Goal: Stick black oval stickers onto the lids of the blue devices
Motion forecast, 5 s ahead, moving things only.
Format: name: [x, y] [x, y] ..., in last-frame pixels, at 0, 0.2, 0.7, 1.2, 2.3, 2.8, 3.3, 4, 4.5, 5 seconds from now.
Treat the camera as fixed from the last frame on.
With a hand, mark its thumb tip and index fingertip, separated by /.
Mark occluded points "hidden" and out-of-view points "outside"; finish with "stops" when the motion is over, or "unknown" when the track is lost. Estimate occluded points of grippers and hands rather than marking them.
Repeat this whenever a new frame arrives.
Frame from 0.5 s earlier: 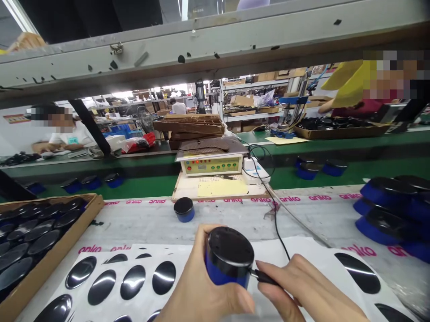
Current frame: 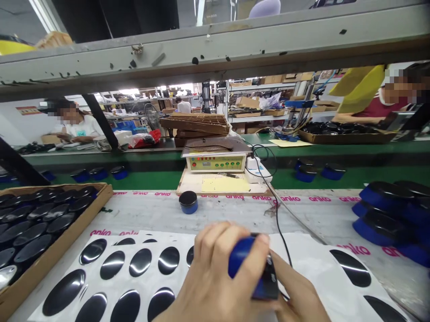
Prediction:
black test cable with plug: [282, 238] [283, 244] [284, 262] [281, 224] [264, 201] [273, 199] [274, 208] [278, 211] [296, 219] [328, 224]
blue device with black lid: [253, 267] [266, 309] outside [218, 227] hidden hidden [204, 198] stops
blue device with black lid: [307, 173] [307, 173] [307, 173] [307, 173] [225, 210] [218, 218] [235, 221] [245, 229] [224, 202] [224, 196]
blue device with black lid: [303, 165] [303, 165] [303, 165] [303, 165] [303, 165] [303, 165] [303, 165] [303, 165] [283, 161] [278, 191]
left hand: [273, 289]/[262, 240] outside outside [215, 234]/[219, 203] [210, 184]/[242, 196] [209, 194]/[225, 198] [246, 235]/[250, 215] [237, 232]/[247, 200] [230, 210]/[231, 189] [252, 171]/[285, 183]

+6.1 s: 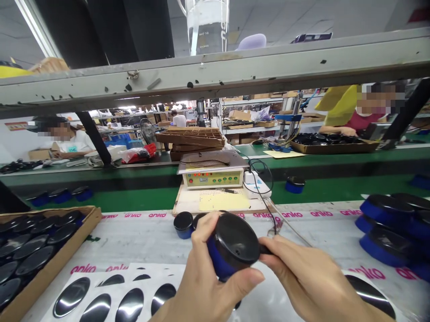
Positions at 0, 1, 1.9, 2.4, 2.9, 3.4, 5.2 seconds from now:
black test cable with plug: [274, 224] [278, 224] [296, 256] [312, 250] [266, 216] [281, 215] hidden
blue device with black lid: [232, 246] [252, 247] [246, 221] stops
blue device with black lid: [295, 184] [295, 184] [295, 184] [291, 174] [234, 224] [234, 231] [268, 221]
left hand: [251, 269]/[217, 216] [267, 268]/[285, 264] [247, 230]/[247, 206] [256, 220]/[252, 197] [215, 201]/[240, 205] [257, 252]/[224, 206] [263, 235]/[253, 200]
right hand: [269, 251]/[258, 250] [267, 263]/[260, 262] [314, 204]/[316, 212] [280, 178]/[291, 179] [272, 223]/[273, 240] [269, 239]/[261, 252] unknown

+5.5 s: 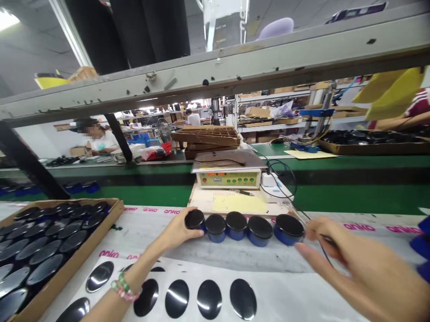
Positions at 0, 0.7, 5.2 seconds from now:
black test cable with plug: [321, 245] [286, 246] [343, 270]
blue device with black lid: [195, 221] [205, 244] [147, 226]
left hand: [200, 232]/[196, 209] [209, 261]/[209, 219] [234, 259]/[240, 233]
right hand: [300, 246]/[314, 245] [202, 240]/[213, 242] [372, 321]/[361, 318]

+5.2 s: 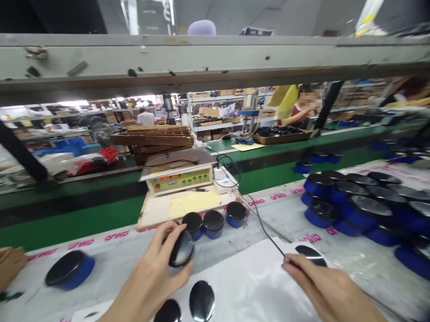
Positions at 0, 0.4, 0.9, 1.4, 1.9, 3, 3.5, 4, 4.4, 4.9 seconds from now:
black test cable with plug: [267, 234] [299, 242] [266, 219] [248, 233] [245, 233] hidden hidden [256, 220] [254, 220] [233, 225]
blue device with black lid: hidden [168, 235] [168, 235] [168, 235] [168, 235] [168, 235] [168, 235] [171, 235] [156, 246] [159, 247]
blue device with black lid: [180, 250] [203, 245] [197, 247] stops
blue device with black lid: hidden hidden [257, 283] [187, 274] [187, 292] [201, 285] [204, 247] [236, 249] stops
left hand: [188, 262]/[192, 233] [202, 251]/[209, 232] [218, 243]/[247, 238] [166, 244]/[203, 246] [162, 261]/[192, 250] [183, 304]/[209, 283] [211, 258]/[206, 221] [177, 246]/[176, 212] [166, 250]/[160, 226] [168, 262]/[158, 215]
right hand: [283, 266]/[279, 266] [340, 194]/[356, 205] [273, 270]/[261, 233] [227, 294]/[246, 309] [217, 286]/[236, 303] unknown

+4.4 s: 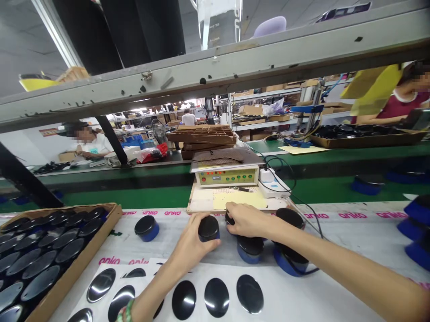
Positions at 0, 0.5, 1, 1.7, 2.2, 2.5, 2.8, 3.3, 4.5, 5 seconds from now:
black test cable with plug: [318, 234] [300, 229] [304, 239] [340, 298] [333, 304] [330, 307] [342, 306] [342, 300] [310, 288] [327, 264]
blue device with black lid: [209, 230] [218, 230] [195, 235] [166, 235] stops
blue device with black lid: [232, 220] [231, 222] [231, 224] [230, 221] [225, 216] [225, 216] [225, 216] hidden [224, 208] [169, 215]
blue device with black lid: [262, 221] [262, 221] [262, 221] [262, 221] [262, 221] [262, 221] [262, 221] [250, 214] hidden [226, 219]
blue device with black lid: [290, 220] [290, 220] [290, 220] [290, 220] [290, 220] [290, 220] [285, 222] [270, 221] stops
blue device with black lid: [250, 248] [250, 248] [250, 248] [250, 248] [255, 246] [244, 243] [243, 242] stops
blue device with black lid: [291, 259] [291, 259] [291, 259] [291, 259] [273, 248] [265, 242] stops
blue device with black lid: [367, 183] [367, 183] [367, 183] [367, 183] [367, 183] [367, 183] [367, 183] [367, 183] [367, 183] [328, 184]
left hand: [216, 237]/[211, 214] [222, 246]/[213, 203] [199, 240]/[190, 212] [229, 231]/[238, 209] [259, 267]/[265, 221] [245, 259]/[258, 223] [274, 253]/[259, 213] [253, 224]/[248, 206] [230, 216]/[221, 193] [175, 210]/[172, 203]
right hand: [223, 223]/[225, 216] [215, 231]/[218, 227] [230, 225]/[233, 216] [269, 221]/[265, 212] unknown

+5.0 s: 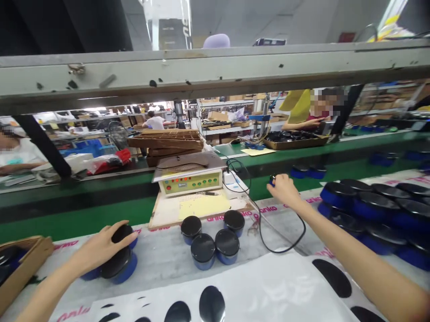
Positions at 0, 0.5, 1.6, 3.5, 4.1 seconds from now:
black test cable with plug: [279, 251] [283, 257] [281, 298] [290, 263] [293, 248]
blue device with black lid: [275, 182] [251, 181] hidden [205, 285] [220, 227]
left hand: [133, 230]/[130, 221] [200, 209]/[206, 197] outside/[197, 289] [214, 273]/[211, 234] [221, 225]/[218, 212]
right hand: [265, 183]/[268, 180] [252, 181]/[257, 175] outside [304, 302]/[294, 295] [276, 206]/[283, 210]

